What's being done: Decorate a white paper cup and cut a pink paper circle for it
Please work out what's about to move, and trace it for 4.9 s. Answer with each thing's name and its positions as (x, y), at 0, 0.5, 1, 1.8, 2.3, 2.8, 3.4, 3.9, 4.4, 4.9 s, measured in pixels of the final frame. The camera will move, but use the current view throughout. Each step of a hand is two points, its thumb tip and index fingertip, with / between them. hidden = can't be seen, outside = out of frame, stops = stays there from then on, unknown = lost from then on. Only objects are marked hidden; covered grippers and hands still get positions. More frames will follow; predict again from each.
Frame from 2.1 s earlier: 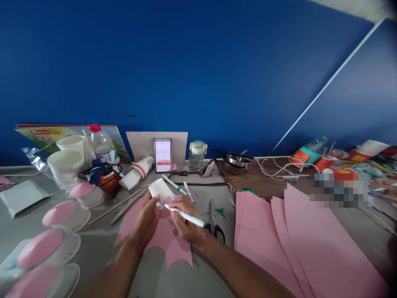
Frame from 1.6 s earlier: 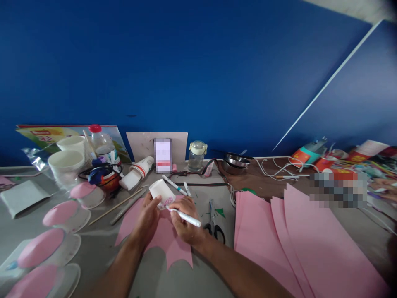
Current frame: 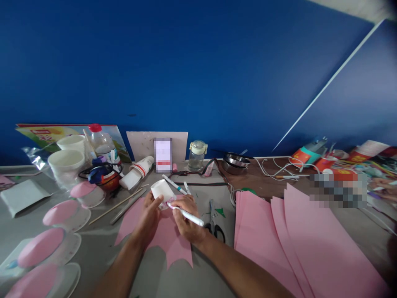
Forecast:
white marker with pink tip: (185, 214) (182, 219) (188, 216) (187, 215) (194, 202) (191, 206) stops
left hand: (164, 195)/(164, 189) (163, 195)/(163, 191) (164, 194)/(162, 190) (164, 195)/(162, 186) (158, 193)/(161, 188) (159, 192)/(163, 186) (153, 189)/(165, 186) (156, 191)/(166, 187) (160, 192)/(167, 190) (161, 193)/(166, 187)
right hand: (176, 209)/(170, 209) (171, 213)/(166, 213) (177, 210)/(173, 212) (177, 210)/(172, 212) (187, 197)/(182, 188) (183, 201)/(179, 189) (182, 203)/(177, 192) (182, 203)/(178, 192) (184, 204)/(176, 194) (182, 201)/(179, 197)

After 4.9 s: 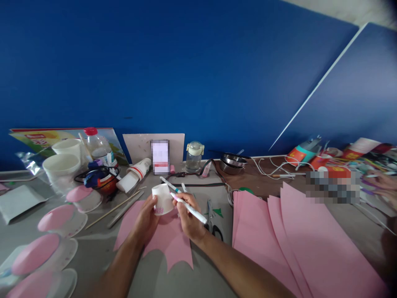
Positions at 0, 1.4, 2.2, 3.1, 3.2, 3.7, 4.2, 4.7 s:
right hand: (179, 203)/(176, 199) (175, 208)/(171, 213) (175, 209)/(171, 214) (175, 209)/(171, 214) (175, 209)/(171, 215) (175, 209)/(171, 214) (175, 208)/(171, 213) (177, 206)/(173, 211)

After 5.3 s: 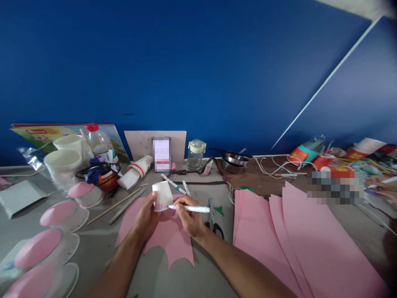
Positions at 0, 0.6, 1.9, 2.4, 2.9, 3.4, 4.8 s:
right hand: (178, 204)/(174, 209) (181, 200)/(176, 206) (183, 197)/(180, 204) (180, 201)/(176, 207) stops

